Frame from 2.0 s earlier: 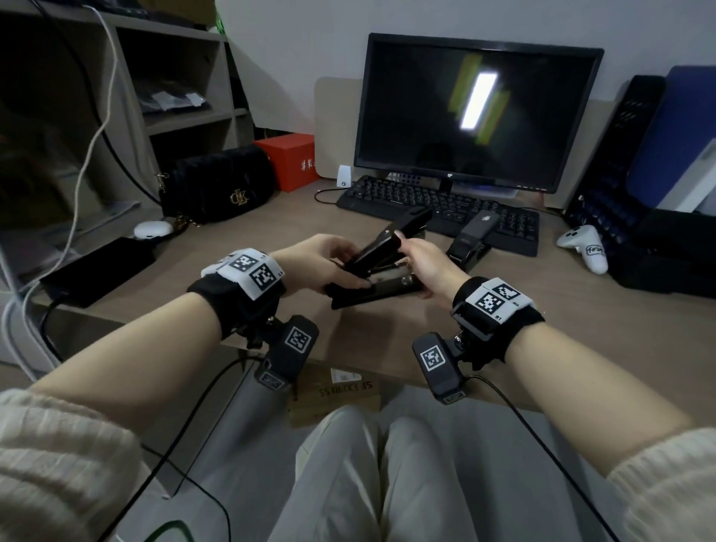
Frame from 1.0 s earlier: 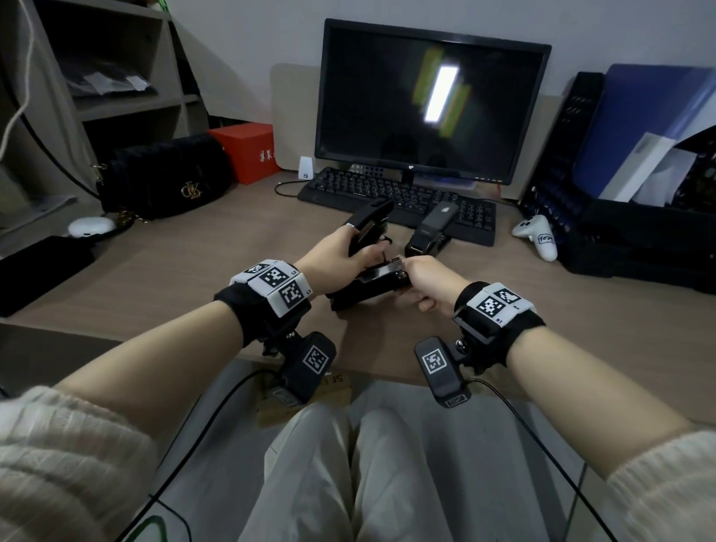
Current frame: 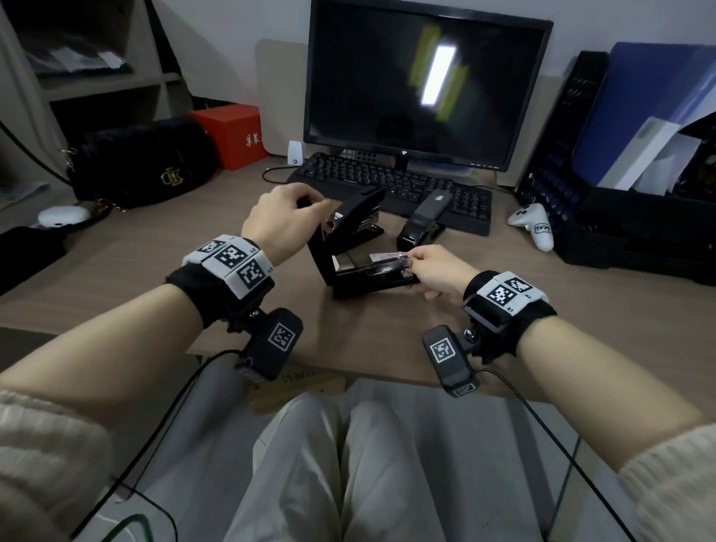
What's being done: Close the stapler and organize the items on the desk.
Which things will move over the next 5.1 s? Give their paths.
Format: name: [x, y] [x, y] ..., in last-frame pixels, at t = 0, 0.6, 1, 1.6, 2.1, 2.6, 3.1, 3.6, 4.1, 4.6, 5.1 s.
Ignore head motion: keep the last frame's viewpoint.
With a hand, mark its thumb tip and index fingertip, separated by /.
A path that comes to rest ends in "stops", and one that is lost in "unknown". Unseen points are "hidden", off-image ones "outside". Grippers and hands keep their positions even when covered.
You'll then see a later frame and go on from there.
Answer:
left hand: [331, 196]/[333, 208] [281, 233]/[286, 246] [292, 247]/[296, 252] [298, 254]/[300, 245] [336, 247]/[325, 253] [347, 247]/[342, 243] [343, 259]/[340, 253] [344, 260]/[333, 265] [348, 260]/[331, 266] [348, 243]/[338, 253] [356, 237]/[352, 239]
right hand: [406, 257]/[394, 267] [415, 268]/[404, 278] [385, 238]/[394, 272] [382, 249]/[399, 270] [383, 263]/[381, 250] [381, 263]/[383, 244] [381, 264]/[381, 242] [375, 264]/[361, 250] [372, 267]/[362, 254] [368, 263]/[362, 244] [356, 250]/[353, 241]

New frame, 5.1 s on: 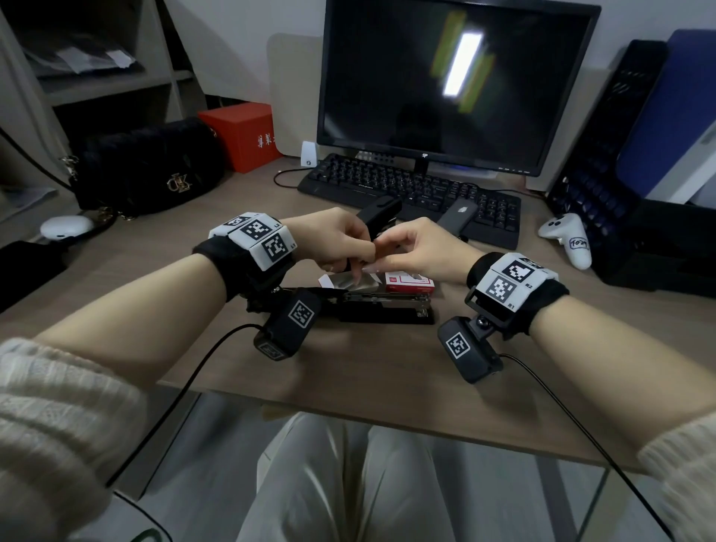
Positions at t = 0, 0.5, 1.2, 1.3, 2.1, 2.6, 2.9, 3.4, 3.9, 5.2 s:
strip of metal staples: hidden [384, 265] [384, 261] [382, 269] [387, 291] [388, 294] [390, 296] [390, 301] hidden hidden
left hand: [369, 257]/[364, 260] [395, 257]/[373, 250] [390, 247]/[374, 281] [392, 255]/[374, 292] [383, 272]/[362, 298] [383, 274]/[362, 298] [382, 274]/[362, 298] [384, 274]/[363, 297] [383, 276]/[362, 299] [334, 275]/[323, 283]
right hand: [368, 272]/[365, 261] [378, 275]/[381, 275] [385, 272]/[391, 264] [386, 278]/[390, 270] [392, 293]/[390, 290] [391, 293]/[391, 291] [391, 294]/[395, 292] [394, 299]/[403, 302] [385, 304]/[391, 298] [359, 285]/[350, 276]

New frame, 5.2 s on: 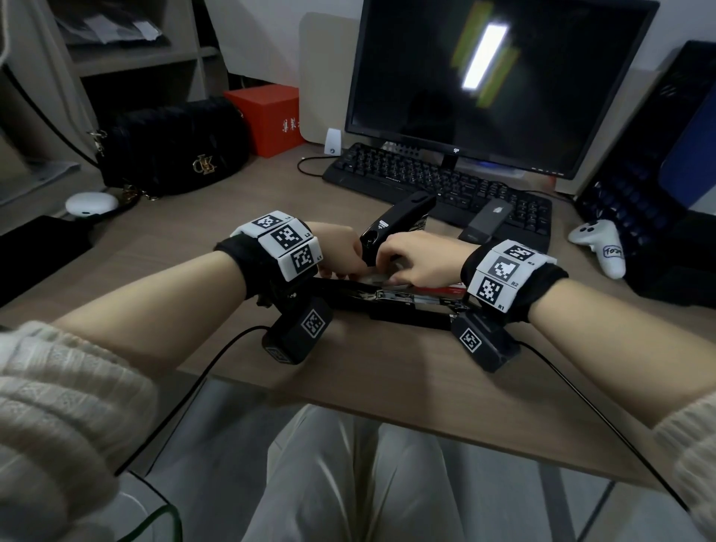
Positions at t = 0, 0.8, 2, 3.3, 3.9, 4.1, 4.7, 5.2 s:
short strip of metal staples: hidden [418, 263] [456, 298] [443, 291] [443, 294] [448, 298] [432, 306] hidden
left hand: [364, 270]/[352, 277] [381, 259]/[372, 276] [440, 295]/[415, 283] [427, 280]/[412, 280] stops
right hand: [388, 282]/[379, 272] [421, 272]/[412, 259] [460, 307]/[453, 293] [445, 295]/[437, 286] [442, 294]/[440, 287] [441, 301]/[441, 294] [441, 310]/[434, 304] [435, 315]/[426, 305]

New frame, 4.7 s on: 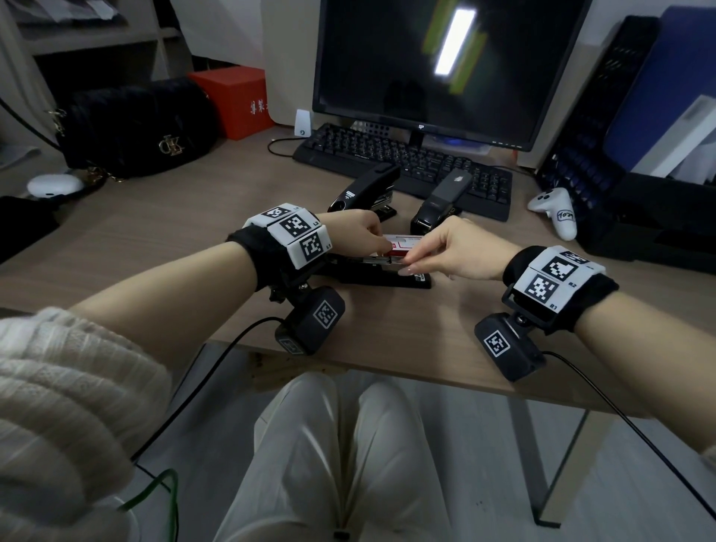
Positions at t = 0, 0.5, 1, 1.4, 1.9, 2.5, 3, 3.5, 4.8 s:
flat black stapler: [370, 274] [370, 274] [361, 271] [363, 271] [366, 270] [372, 265] [374, 259] [375, 263] [354, 240]
left hand: [391, 242]/[378, 244] [391, 241]/[379, 243] [350, 270]/[330, 250] [295, 274]/[296, 256] [299, 274]/[295, 260] [301, 270]/[299, 266] [313, 267]/[306, 259] [313, 260]/[313, 245] [394, 199]/[372, 179]
right hand: [406, 271]/[400, 266] [401, 275]/[392, 266] [404, 288]/[395, 258] [402, 287]/[409, 273] [400, 291]/[412, 273] [401, 283]/[417, 269] [402, 282]/[397, 265] [398, 276]/[399, 269] [363, 227]/[361, 193]

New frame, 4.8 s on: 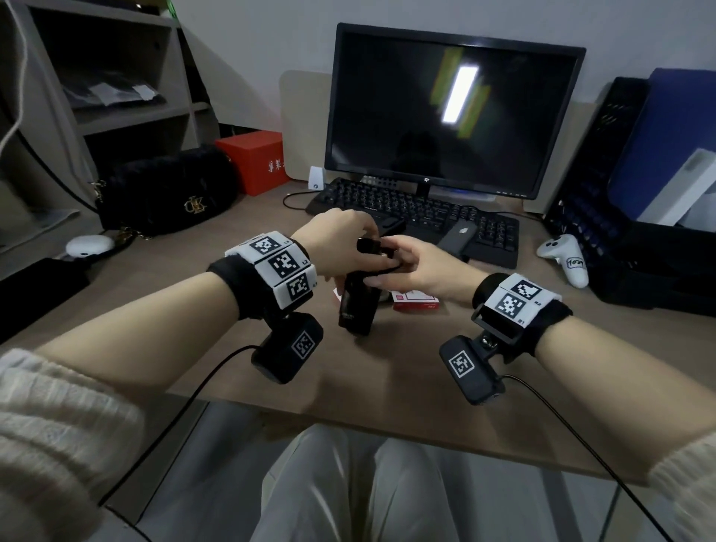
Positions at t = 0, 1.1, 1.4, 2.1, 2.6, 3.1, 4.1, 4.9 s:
flat black stapler: [361, 294] [372, 314] [370, 324] stops
grey-topped stapler: [456, 238] [456, 238] [456, 238] [442, 262] [440, 267] [443, 261] [447, 237] [443, 267]
tall black stapler: [386, 226] [389, 237] [383, 246] [378, 251] [378, 251] [373, 253] [381, 255] [381, 256]
left hand: [398, 256]/[377, 236] [389, 231]/[366, 266] [369, 275]/[358, 284] [380, 246]/[364, 253] [391, 242]/[375, 252] [362, 225]/[346, 240] [381, 223]/[359, 260] [380, 232]/[363, 269]
right hand: [368, 283]/[367, 249] [374, 288]/[376, 285] [377, 298]/[380, 306] [434, 235]/[465, 233] [421, 255]/[457, 219] [445, 225]/[470, 224] [436, 212]/[469, 196] [424, 240]/[459, 237]

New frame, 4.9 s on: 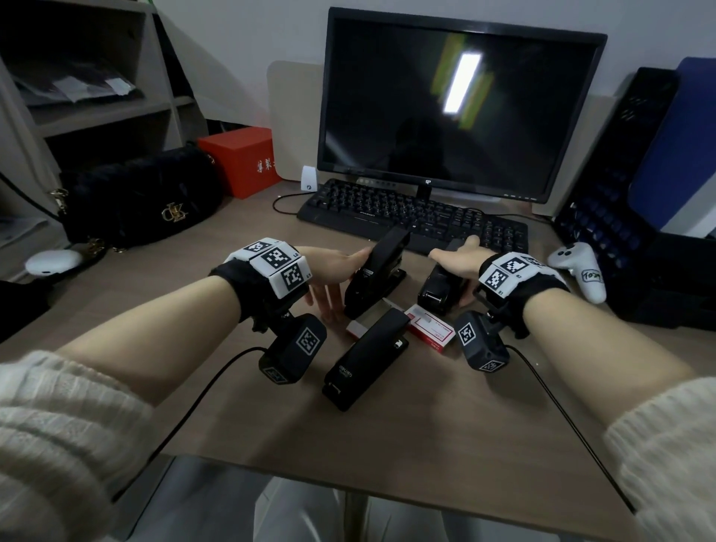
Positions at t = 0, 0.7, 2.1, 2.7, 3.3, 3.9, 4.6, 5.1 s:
grey-topped stapler: [445, 280] [443, 274] [437, 279] [440, 275] [440, 273] [459, 283] [388, 208] [332, 234]
left hand: [375, 246]/[357, 284] [383, 246]/[363, 275] [385, 246]/[366, 272] [386, 244]/[366, 274] [386, 243]/[365, 268] [405, 231]/[378, 234] [415, 216]/[403, 214] [376, 238]/[337, 238]
right hand: [425, 251]/[463, 246] [435, 232]/[449, 238] [409, 231]/[400, 237] [417, 222]/[405, 224] [413, 224]/[405, 228] [444, 228]/[460, 237] [389, 143]/[389, 154] [385, 179]/[403, 214]

